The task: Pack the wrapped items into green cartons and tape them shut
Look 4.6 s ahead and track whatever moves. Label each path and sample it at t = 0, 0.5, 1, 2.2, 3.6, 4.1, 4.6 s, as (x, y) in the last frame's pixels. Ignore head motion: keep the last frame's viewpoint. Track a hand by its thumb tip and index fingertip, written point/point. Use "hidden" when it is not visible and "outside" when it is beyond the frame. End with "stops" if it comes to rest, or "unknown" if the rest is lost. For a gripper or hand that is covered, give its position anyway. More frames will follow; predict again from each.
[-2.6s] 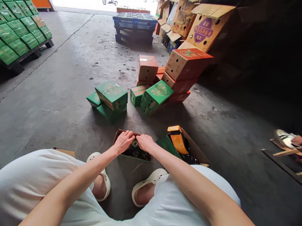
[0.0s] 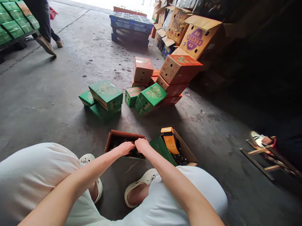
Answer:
left hand: (129, 151)/(132, 151) (126, 153)/(129, 153) (128, 154)/(130, 156) (121, 136)/(121, 137) (119, 144)/(116, 142) (119, 143)/(116, 142) (118, 143)/(114, 135)
right hand: (138, 150)/(136, 146) (140, 151)/(137, 147) (141, 147)/(140, 145) (143, 144)/(141, 143) (133, 147)/(136, 150) (127, 154)/(131, 153) (126, 144)/(132, 141)

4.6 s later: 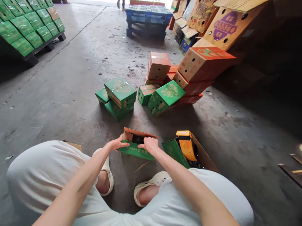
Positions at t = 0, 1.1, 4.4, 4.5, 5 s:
yellow tape dispenser: (186, 144) (186, 144) (188, 138) (180, 133) (138, 142)
right hand: (138, 145)/(144, 143) (140, 145)/(138, 145) (183, 135)/(189, 141) (175, 131)/(178, 139) (136, 140)/(143, 145)

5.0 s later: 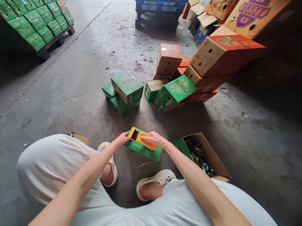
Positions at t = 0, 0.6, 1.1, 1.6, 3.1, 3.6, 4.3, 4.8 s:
yellow tape dispenser: (143, 139) (143, 137) (141, 137) (152, 143) (149, 141) (159, 147) (160, 148) (155, 147)
left hand: (135, 136)/(134, 133) (135, 132)/(134, 132) (135, 132)/(132, 132) (119, 125)/(117, 127) (136, 130)/(135, 133) (134, 129)/(132, 135) (146, 137)/(147, 131) (146, 138)/(146, 133)
right hand: (141, 136)/(148, 142) (141, 136)/(144, 143) (138, 136)/(143, 142) (148, 140)/(157, 148) (144, 139)/(153, 145) (154, 145)/(163, 152) (158, 147)/(166, 154) unknown

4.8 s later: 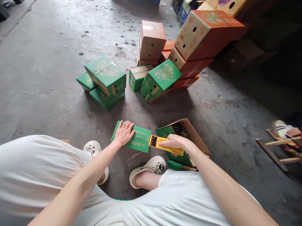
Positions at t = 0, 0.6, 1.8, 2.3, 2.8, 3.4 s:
small green carton: (132, 137) (107, 132) (106, 129) (109, 133) (116, 135) (126, 137)
yellow tape dispenser: (144, 139) (139, 139) (138, 138) (138, 139) (145, 124) (137, 127)
left hand: (135, 130)/(135, 125) (126, 127)/(126, 121) (126, 125)/(127, 120) (100, 116)/(93, 121) unknown

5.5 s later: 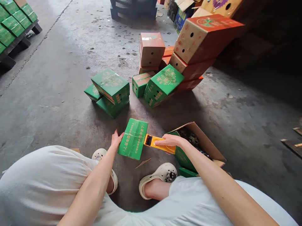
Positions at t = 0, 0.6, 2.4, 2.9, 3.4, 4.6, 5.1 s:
small green carton: hidden (130, 137) (121, 131) (120, 131) (121, 133) (118, 135) (123, 140)
yellow tape dispenser: (160, 144) (154, 141) (145, 138) (144, 138) hidden (133, 135) (133, 138)
right hand: (153, 144)/(163, 148) (147, 141)/(156, 146) (141, 139)/(149, 142) (139, 139)/(148, 143) unknown

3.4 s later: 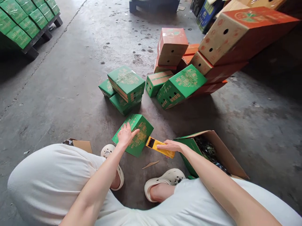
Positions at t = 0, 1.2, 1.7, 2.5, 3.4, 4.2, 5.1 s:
small green carton: (134, 134) (129, 135) (133, 141) (133, 142) (136, 142) stops
yellow tape dispenser: hidden (145, 137) (145, 141) (141, 141) (167, 162) (165, 161) (158, 155)
left hand: (138, 129)/(128, 123) (117, 123)/(117, 129) (121, 129)/(122, 137) (127, 141)/(129, 129) (130, 145)/(128, 129) (133, 147)/(131, 130) unknown

